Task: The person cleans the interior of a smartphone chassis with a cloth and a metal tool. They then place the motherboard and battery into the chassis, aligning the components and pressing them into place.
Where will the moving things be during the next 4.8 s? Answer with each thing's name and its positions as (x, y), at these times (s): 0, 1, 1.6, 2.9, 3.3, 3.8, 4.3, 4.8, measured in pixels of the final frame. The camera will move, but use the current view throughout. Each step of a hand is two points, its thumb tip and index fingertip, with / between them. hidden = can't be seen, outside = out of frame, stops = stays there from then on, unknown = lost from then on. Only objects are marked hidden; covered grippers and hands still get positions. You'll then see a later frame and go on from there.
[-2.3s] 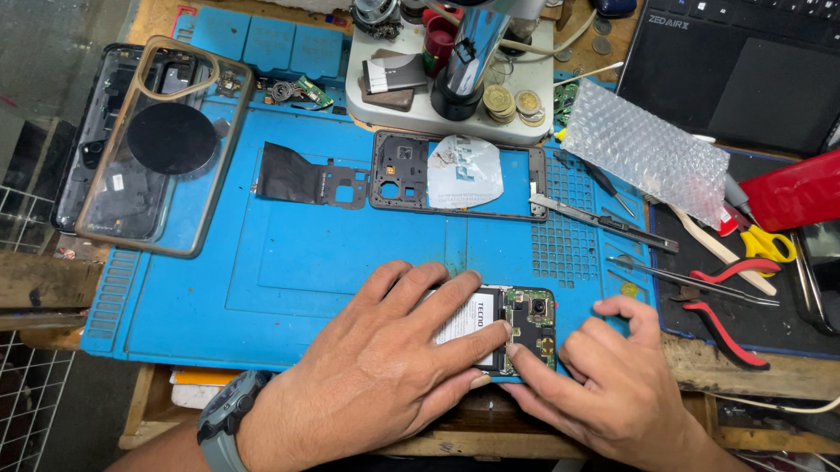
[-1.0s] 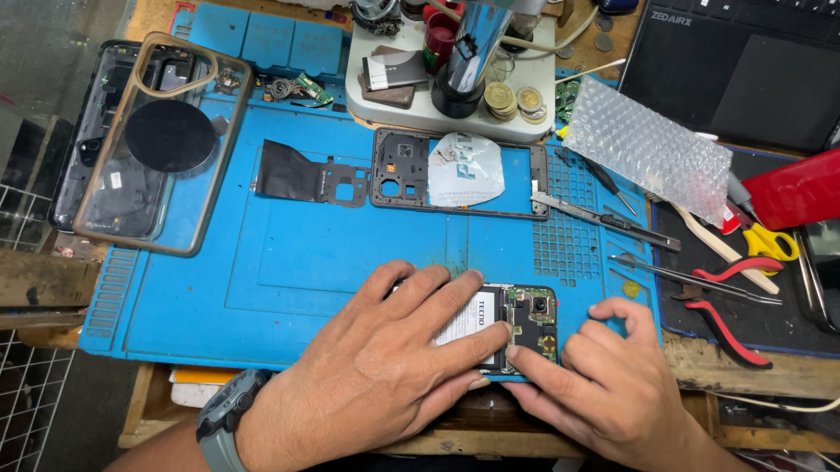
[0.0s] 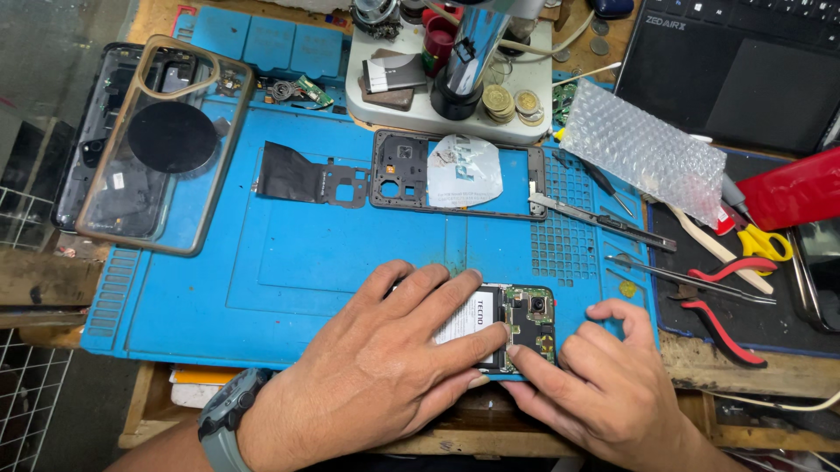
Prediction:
left hand: (474, 380)/(502, 327) (474, 380)/(490, 301) (476, 378)/(484, 302) (473, 381)/(509, 331) (466, 384)/(497, 336) (473, 389)/(505, 340) (480, 382)/(504, 336) (476, 379)/(505, 327)
right hand: (513, 385)/(517, 352) (511, 383)/(515, 349) (510, 383)/(509, 351) (513, 389)/(545, 339) (507, 398)/(531, 353) (506, 399)/(521, 345) (503, 403)/(518, 348) (506, 396)/(516, 349)

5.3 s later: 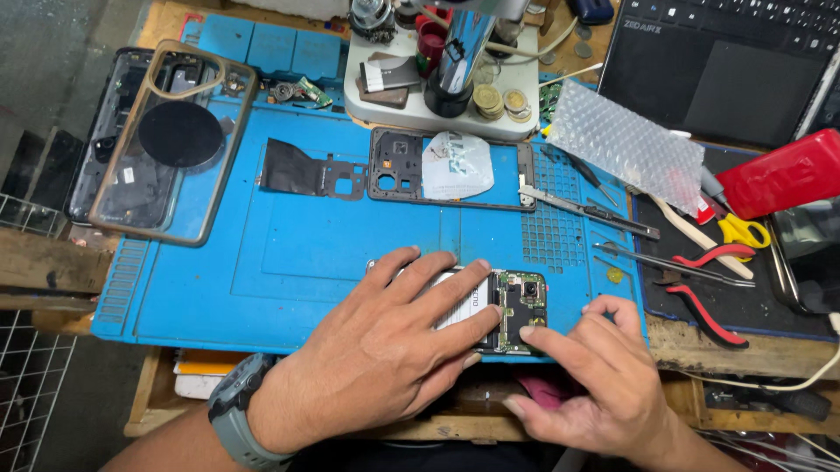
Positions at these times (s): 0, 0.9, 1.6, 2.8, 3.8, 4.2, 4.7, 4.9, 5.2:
opened Tecno smartphone: (458, 309) (435, 321) (497, 324) (495, 326) (498, 328) (490, 320) (500, 290) stops
left hand: (467, 362)/(493, 309) (423, 367)/(440, 274) (498, 429)/(489, 305) (425, 378)/(429, 341) (427, 370)/(441, 341) (433, 347)/(442, 331) (453, 310)/(444, 281) stops
right hand: (507, 398)/(530, 330) (547, 421)/(601, 334) (607, 381)/(596, 254) (532, 336)/(518, 307) (530, 343)/(516, 312) (517, 357)/(508, 313) (515, 285)/(497, 279) (513, 284)/(499, 279) (510, 287)/(488, 279)

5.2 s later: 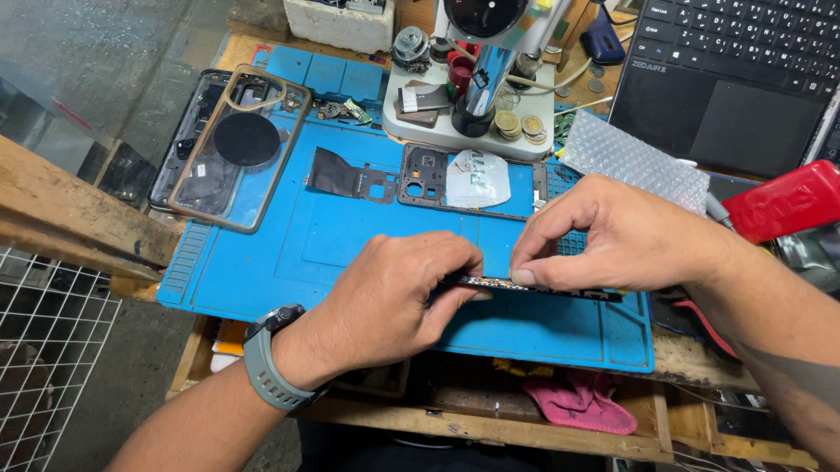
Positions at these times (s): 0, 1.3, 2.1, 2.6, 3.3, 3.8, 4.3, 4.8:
opened Tecno smartphone: (522, 286) (523, 285) (523, 285) (524, 285) (524, 284) (523, 283) (516, 250) (591, 153)
left hand: (476, 295)/(471, 271) (475, 295)/(471, 269) (473, 296)/(473, 268) (475, 296)/(474, 268) (475, 296)/(474, 268) (474, 294)/(473, 266) (498, 275)/(455, 136) (563, 133)/(623, 169)
right hand: (531, 282)/(510, 276) (527, 278)/(510, 280) (526, 281)/(514, 283) (530, 278)/(511, 278) (529, 277)/(507, 275) (529, 276)/(508, 276) (549, 263)/(530, 244) (582, 198)/(578, 172)

